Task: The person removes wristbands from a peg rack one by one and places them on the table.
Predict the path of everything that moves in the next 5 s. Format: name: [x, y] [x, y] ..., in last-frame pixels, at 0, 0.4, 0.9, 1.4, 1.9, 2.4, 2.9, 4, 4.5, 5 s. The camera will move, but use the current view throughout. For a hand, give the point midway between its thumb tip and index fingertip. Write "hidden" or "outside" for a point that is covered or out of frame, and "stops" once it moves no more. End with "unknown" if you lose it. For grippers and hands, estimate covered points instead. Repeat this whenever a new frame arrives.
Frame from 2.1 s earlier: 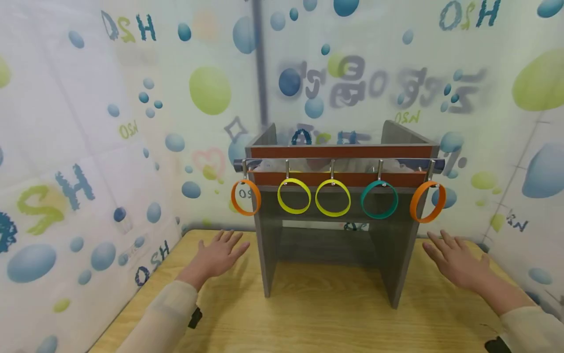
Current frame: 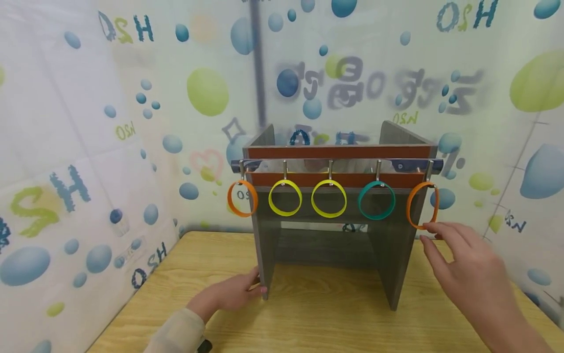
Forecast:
orange wristband: [423, 205] [423, 205] [422, 199] [416, 198] [349, 252] [302, 297] [283, 315] [275, 325] stops
right hand: [416, 231] [417, 231] [420, 222] [415, 226] [356, 280] [309, 317] [284, 333] [276, 336] [301, 277] [360, 224]

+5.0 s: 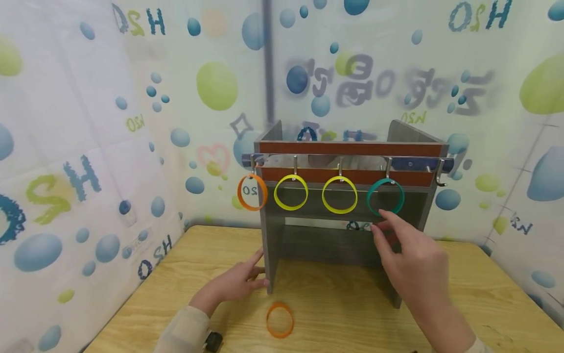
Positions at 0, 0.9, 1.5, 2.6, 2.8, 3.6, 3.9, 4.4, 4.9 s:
teal wristband: [385, 198] [390, 197] [390, 194] [306, 291] [311, 303] [309, 314] [307, 315] stops
right hand: [370, 221] [388, 214] [389, 210] [314, 302] [319, 317] [315, 328] stops

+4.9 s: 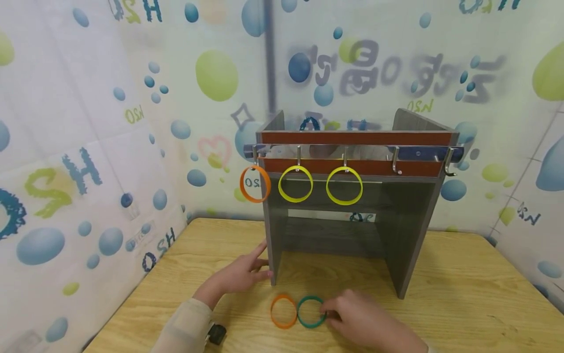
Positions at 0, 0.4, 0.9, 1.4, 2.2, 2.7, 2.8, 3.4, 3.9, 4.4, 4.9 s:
yellow wristband: [345, 186] [345, 186] [345, 186] [345, 186] [341, 196] [334, 193] [335, 198] [334, 235] [335, 254] [335, 279] [342, 302]
right hand: [318, 323] [327, 310] [337, 226] [339, 210] [347, 195] [342, 210] [342, 215] [345, 244] [344, 266] [345, 293] [353, 317]

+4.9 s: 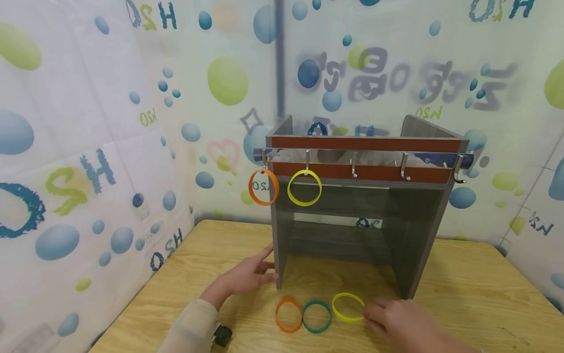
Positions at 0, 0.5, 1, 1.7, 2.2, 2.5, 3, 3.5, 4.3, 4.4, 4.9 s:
yellow wristband: [348, 307] [350, 319] stops
right hand: [359, 323] [359, 334] [355, 335] [355, 327] [340, 301] [327, 266] [313, 221] [306, 205] [305, 198] stops

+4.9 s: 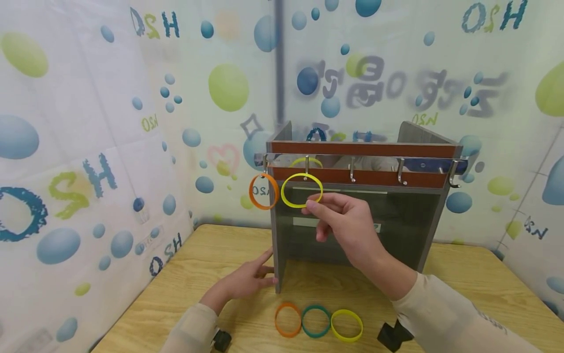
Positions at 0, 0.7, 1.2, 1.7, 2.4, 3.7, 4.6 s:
yellow wristband: [302, 190] [317, 205] [332, 223] [347, 241] [370, 263] [381, 313] [381, 321]
right hand: [303, 203] [319, 217] [334, 234] [348, 249] [371, 270] [384, 320] [384, 327]

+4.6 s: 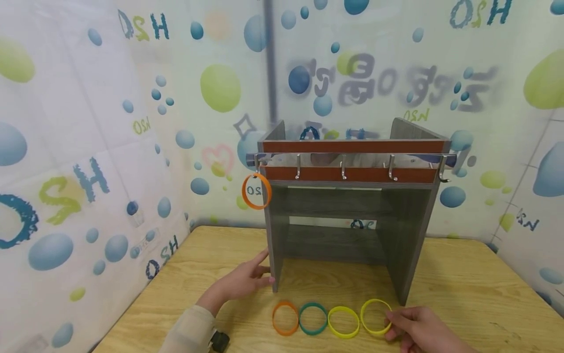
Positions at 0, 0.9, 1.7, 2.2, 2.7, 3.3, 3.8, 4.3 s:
right hand: [380, 322] [378, 325] [381, 329] [371, 313] [350, 282] [304, 250] [275, 218] [260, 207]

